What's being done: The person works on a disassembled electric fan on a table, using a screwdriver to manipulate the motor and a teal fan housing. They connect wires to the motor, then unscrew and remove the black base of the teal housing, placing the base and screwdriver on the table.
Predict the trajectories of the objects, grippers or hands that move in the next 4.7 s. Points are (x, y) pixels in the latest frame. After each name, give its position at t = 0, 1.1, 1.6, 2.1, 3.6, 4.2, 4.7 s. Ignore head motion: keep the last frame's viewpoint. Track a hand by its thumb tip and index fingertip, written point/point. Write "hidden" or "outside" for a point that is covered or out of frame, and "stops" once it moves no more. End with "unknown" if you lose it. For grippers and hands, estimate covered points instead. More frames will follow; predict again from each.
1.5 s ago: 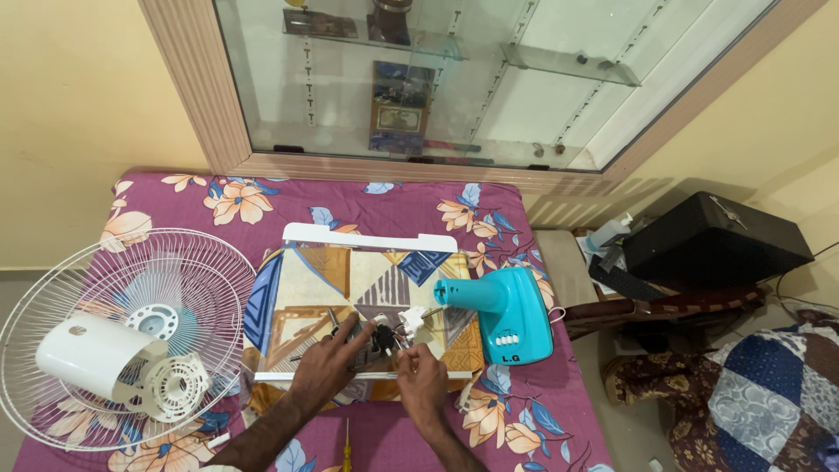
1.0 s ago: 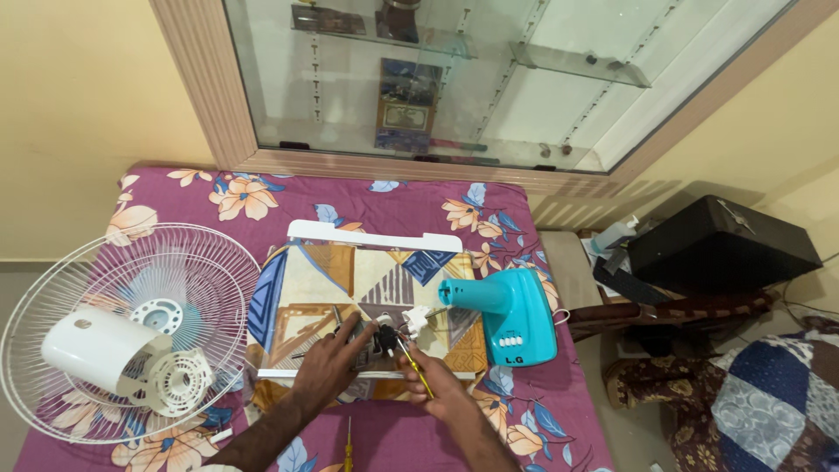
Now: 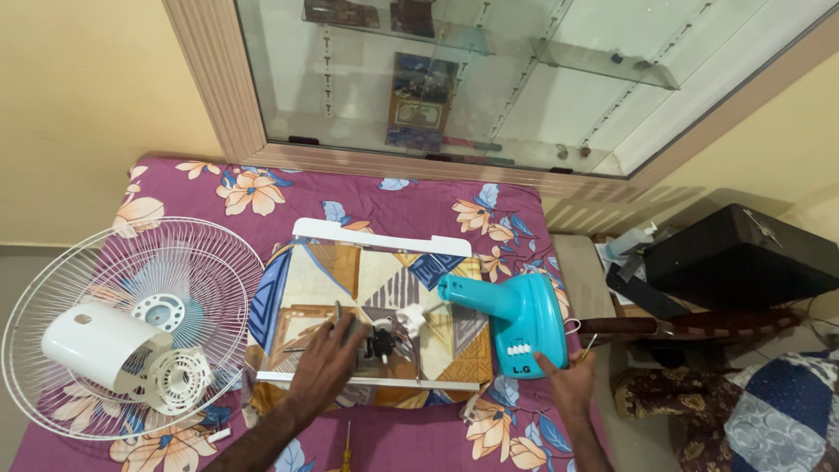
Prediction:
teal fan stand with black base: (518, 319) (452, 323) (428, 301) (453, 290) (464, 279) (461, 280) (456, 282)
metal fan motor: (363, 341) (336, 289) (325, 287) (337, 286) (329, 285) stops
left hand: (346, 357)/(364, 324) (322, 325)/(354, 276) (299, 314)/(332, 270) (326, 320)/(347, 268) (376, 334)/(374, 329) (372, 324)/(375, 322) (367, 313)/(374, 313)
right hand: (537, 353)/(570, 354) (457, 336)/(490, 341) (422, 337)/(460, 315) (440, 333)/(490, 296) (456, 329)/(486, 295) (457, 329)/(484, 295) (443, 338)/(474, 305)

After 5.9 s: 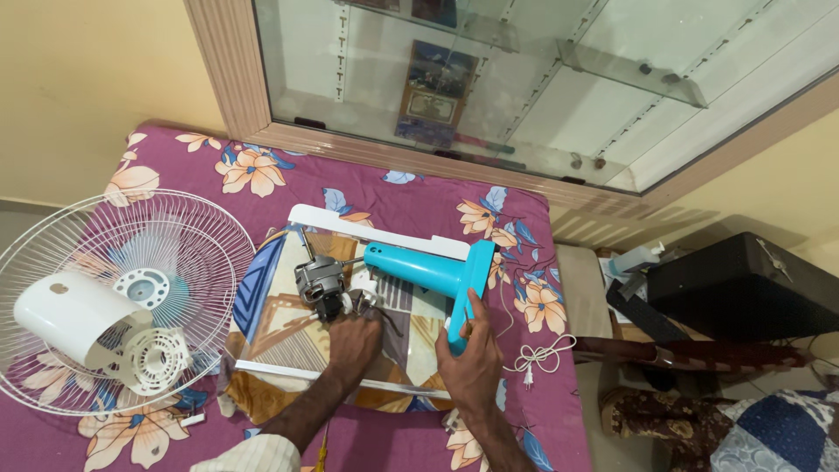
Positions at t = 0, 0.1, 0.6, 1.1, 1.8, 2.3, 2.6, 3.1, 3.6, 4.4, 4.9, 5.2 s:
teal fan stand with black base: (454, 281) (454, 280) (455, 283) (453, 281) (450, 284) (451, 285) (449, 285) (448, 285) (446, 292) (422, 331) (427, 336) (420, 332)
yellow-handled screwdriver: hidden hidden hidden hidden hidden hidden hidden hidden hidden (510, 350) (508, 375) (490, 385)
left hand: (373, 330)/(371, 333) (375, 336)/(379, 330) (374, 328)/(375, 312) (322, 328)/(319, 320) (293, 328)/(284, 333) (294, 331)/(287, 334) (279, 319)/(277, 326) (285, 344)/(283, 337) (299, 342)/(303, 334) (390, 365)/(384, 333) (391, 367)/(372, 335) (378, 356)/(366, 339)
right hand: (442, 330)/(475, 293) (444, 331)/(475, 293) (443, 333)/(474, 299) (442, 330)/(475, 292) (441, 334)/(475, 296) (442, 334)/(475, 297) (441, 334)/(474, 296) (439, 334)/(473, 296) (428, 339)/(469, 306) (481, 351)/(493, 351) (482, 378)/(492, 373) (473, 399)/(481, 397)

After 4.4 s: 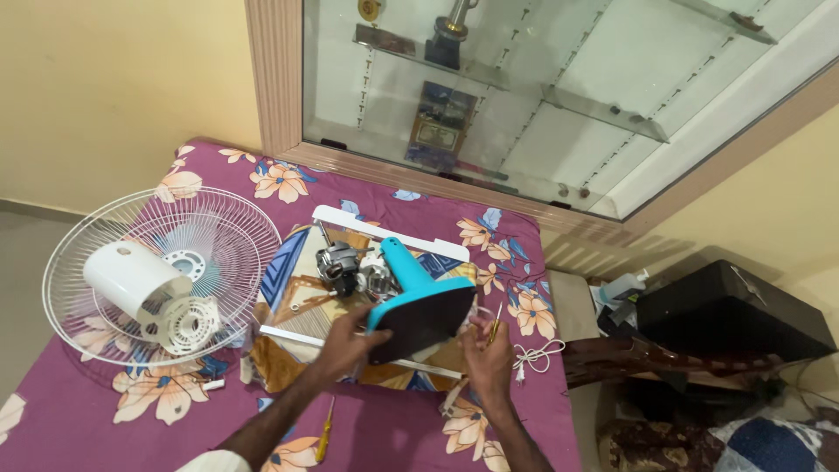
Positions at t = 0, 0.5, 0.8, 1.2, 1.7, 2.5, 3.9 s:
teal fan stand with black base: (419, 308) (424, 320) (417, 314) (412, 320) (427, 304) (429, 331) (430, 328)
yellow-handled screwdriver: (494, 326) (493, 353) (478, 365) (499, 344) (496, 334) (499, 323) (495, 318)
left hand: (390, 335)/(387, 311) (391, 343)/(375, 315) (380, 329)/(370, 318) (361, 310)/(362, 312) (389, 318)/(383, 313) (413, 316)/(403, 302) (415, 309)/(400, 301)
right hand: (469, 326)/(480, 328) (470, 354)/(479, 352) (463, 376)/(469, 376) (477, 351)/(482, 343) (471, 329)/(478, 323) (477, 318)/(488, 307) (495, 308)/(482, 316)

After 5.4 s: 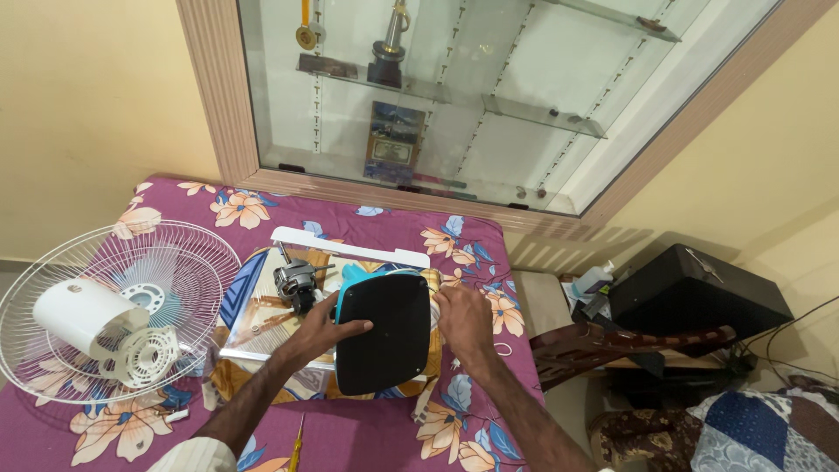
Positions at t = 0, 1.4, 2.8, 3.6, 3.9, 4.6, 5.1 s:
teal fan stand with black base: (381, 329) (381, 323) (384, 312) stops
yellow-handled screwdriver: (439, 291) (431, 275) (384, 302) (383, 299) (384, 297) (373, 293) (370, 288)
left hand: (367, 326)/(357, 296) (365, 320)/(353, 294) (372, 308)/(363, 290) stops
right hand: (436, 293)/(441, 299) (432, 290)/(434, 278) (378, 295)/(374, 301) (374, 288)/(375, 291) (379, 288)/(377, 296) (369, 288)/(373, 296) (377, 305)/(366, 281)

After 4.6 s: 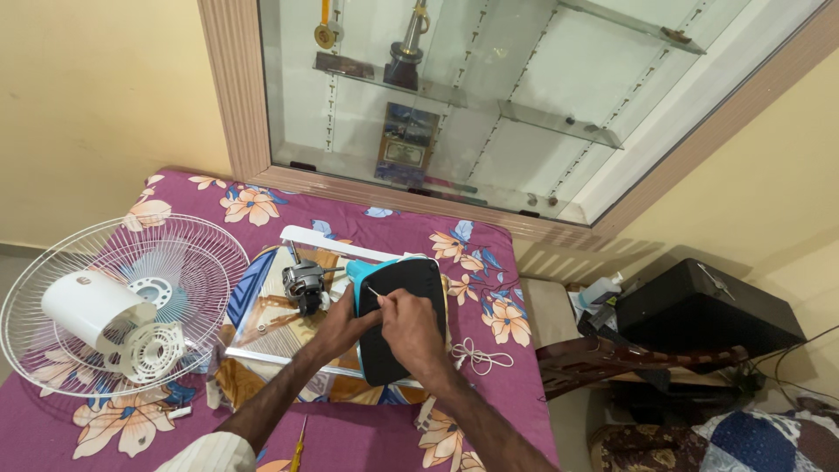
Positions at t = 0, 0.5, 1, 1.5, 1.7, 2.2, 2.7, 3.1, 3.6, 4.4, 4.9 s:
yellow-handled screwdriver: (384, 299) (381, 293) (379, 287) (378, 288) (379, 288) (392, 288) (392, 292) (394, 295) (392, 295) (376, 285) (375, 284)
right hand: (381, 294)/(384, 302) (388, 311)/(378, 286) (379, 289)/(385, 291) (378, 293)/(394, 299) (379, 297)/(385, 291) (386, 291)/(389, 282) (385, 286)/(385, 296) (387, 287)/(387, 299) (381, 288)/(386, 296) (372, 292)/(381, 287) (374, 291)/(381, 289)

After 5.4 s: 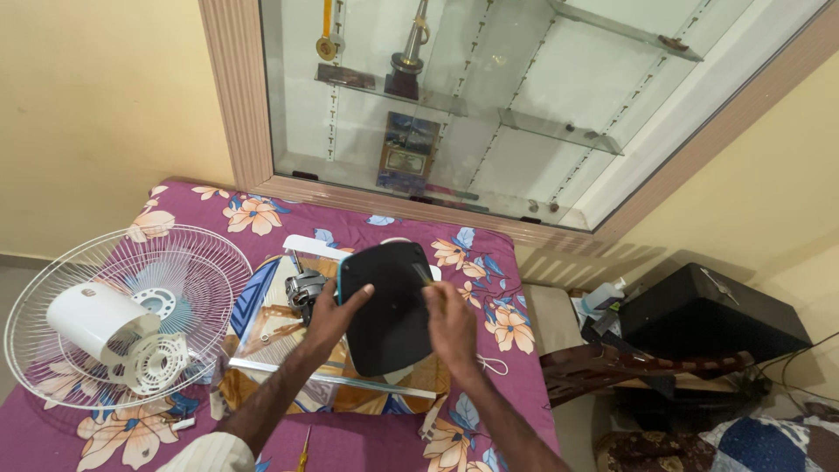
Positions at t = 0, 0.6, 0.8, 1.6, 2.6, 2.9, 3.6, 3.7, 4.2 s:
teal fan stand with black base: (387, 307) (376, 290) (362, 294) (361, 285) stops
yellow-handled screwdriver: (426, 279) (443, 318) (435, 315) (442, 352) (433, 341) (416, 334) (428, 338) stops
left hand: (367, 289)/(355, 283) (339, 290)/(346, 298) (347, 318)/(344, 318) (354, 312)/(346, 310) (358, 314)/(348, 310) (358, 310)/(348, 309) stops
right hand: (431, 291)/(431, 295) (416, 325)/(429, 323) (410, 325)/(423, 323) (431, 345)/(429, 346) (423, 337)/(423, 340) stops

